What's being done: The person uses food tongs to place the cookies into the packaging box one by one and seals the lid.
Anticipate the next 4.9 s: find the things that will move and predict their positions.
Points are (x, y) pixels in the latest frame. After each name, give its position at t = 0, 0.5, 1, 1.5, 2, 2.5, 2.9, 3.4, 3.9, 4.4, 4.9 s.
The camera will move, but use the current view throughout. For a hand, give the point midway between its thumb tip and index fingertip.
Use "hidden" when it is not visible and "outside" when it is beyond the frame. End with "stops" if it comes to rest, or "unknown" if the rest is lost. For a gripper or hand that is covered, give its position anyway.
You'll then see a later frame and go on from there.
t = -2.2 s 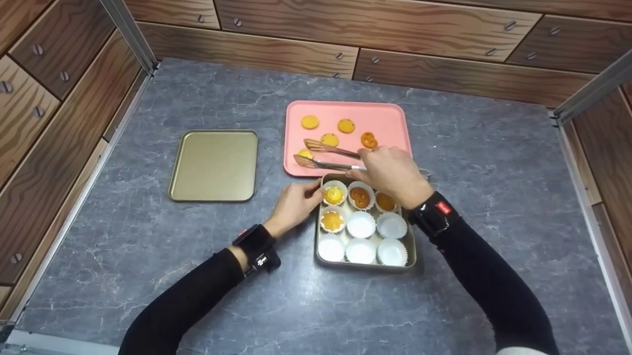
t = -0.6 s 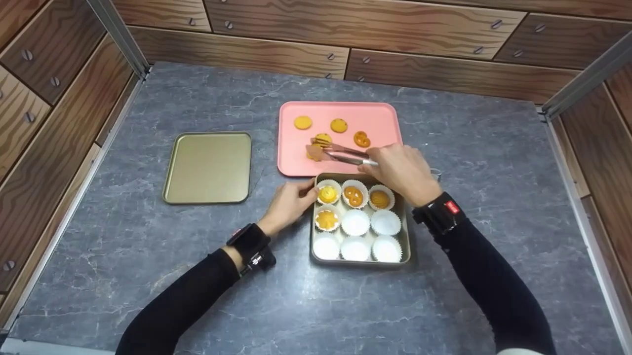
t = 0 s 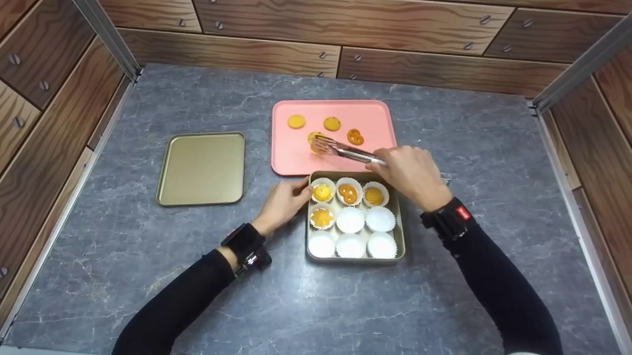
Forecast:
metal food tongs: (367, 157) (379, 162) (396, 182) (413, 207) (414, 220) (414, 220) (412, 221) (408, 207) (413, 165) (402, 156) (396, 153)
yellow swirl cookie: (319, 145) (328, 147) (339, 167) (350, 194) (351, 214) (351, 217) (351, 221) stops
right hand: (380, 171) (391, 177) (411, 200) (426, 220) (426, 230) (422, 225) (421, 227) (424, 218) (426, 184) (416, 176) (406, 173)

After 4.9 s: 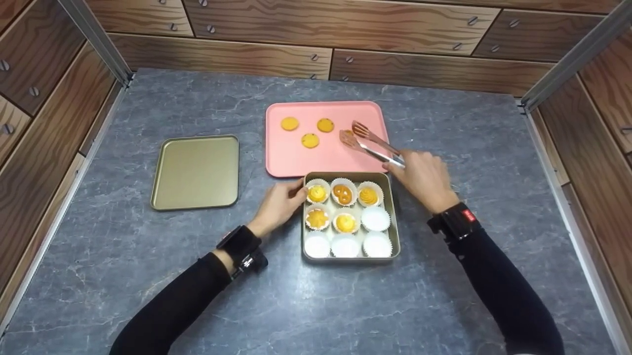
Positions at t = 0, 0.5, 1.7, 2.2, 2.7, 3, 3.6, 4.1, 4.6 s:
metal food tongs: (389, 153) (388, 153) (395, 156) (409, 171) (418, 181) (423, 186) (436, 206) (438, 218) (439, 222)
brown pretzel-shaped cookie: (349, 137) (349, 136) (354, 138) (362, 147) (367, 156) (370, 161) (380, 185) (381, 204) (378, 216)
right hand: (400, 172) (396, 169) (402, 167) (415, 183) (425, 193) (429, 198) (446, 218) (448, 231) (443, 232)

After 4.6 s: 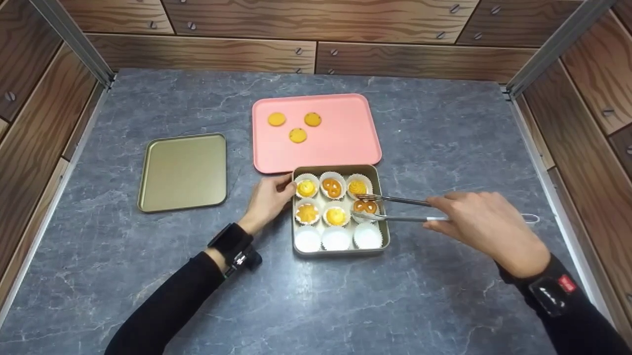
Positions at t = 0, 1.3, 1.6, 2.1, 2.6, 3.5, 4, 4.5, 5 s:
metal food tongs: (427, 211) (415, 185) (405, 167) (380, 140) (356, 134) (340, 130) (342, 131) (354, 133) (370, 141)
brown pretzel-shaped cookie: (365, 207) (354, 199) stops
round yellow speckled cookie: (298, 135) (298, 135) (298, 135) (298, 135) (298, 135) (298, 127) (300, 126) (310, 122) (318, 124)
square metal tin with paper cups: (340, 211) (340, 211) (336, 204) (335, 198) stops
left hand: (306, 184) (306, 183) (302, 180) (301, 174) stops
right hand: (431, 220) (424, 195) (414, 177) (388, 156) (367, 149) (353, 146) (353, 146) (366, 148) (378, 152)

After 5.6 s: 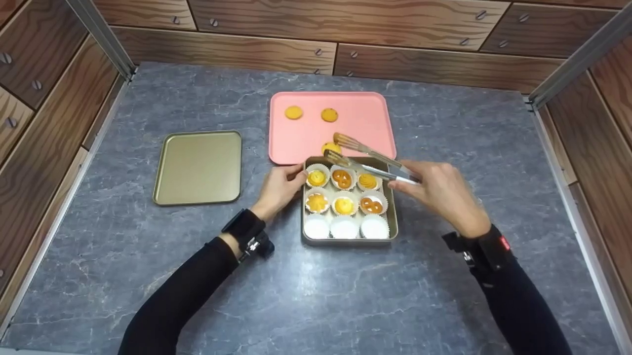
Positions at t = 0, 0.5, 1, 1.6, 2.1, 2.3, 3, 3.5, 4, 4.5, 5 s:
metal food tongs: (392, 169) (393, 188) (391, 207) (384, 222) (384, 223) (383, 223) (380, 202) (378, 155) (373, 136) (367, 129) (366, 129)
round yellow speckled cookie: (332, 150) (330, 170) (326, 197) (317, 224) (316, 226) stops
right hand: (399, 180) (400, 198) (400, 217) (393, 229) (391, 230) (389, 229) (391, 206) (389, 166) (386, 152) (381, 151) (380, 151)

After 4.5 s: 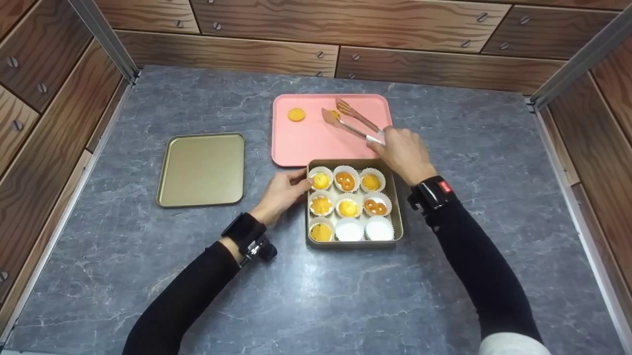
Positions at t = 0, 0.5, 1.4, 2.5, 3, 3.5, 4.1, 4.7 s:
metal food tongs: (369, 131) (368, 131) (384, 141) (410, 178) (419, 197) (423, 211) (424, 226) (423, 226)
round golden speckled cookie: (332, 116) (333, 116) (339, 119) (350, 153) (352, 178) (349, 202) (349, 225) (348, 232)
right hand: (384, 152) (382, 153) (397, 161) (420, 192) (430, 207) (431, 220) (433, 234) (432, 235)

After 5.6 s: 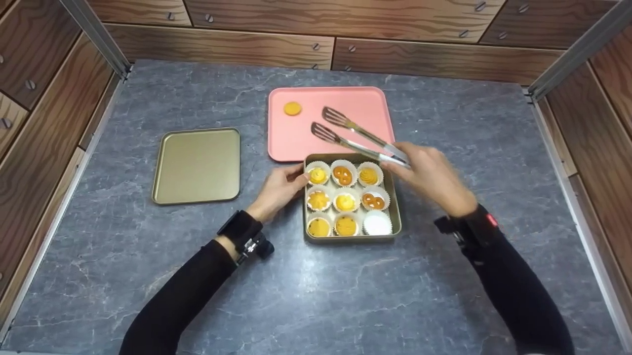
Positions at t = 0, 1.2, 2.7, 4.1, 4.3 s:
metal food tongs: (381, 150) (340, 121) (361, 129) (432, 194) (435, 200)
plain round yellow cookie: (292, 108) (292, 108) (311, 113) (358, 187) (361, 195)
right hand: (393, 162) (353, 137) (374, 148) (444, 203) (448, 207)

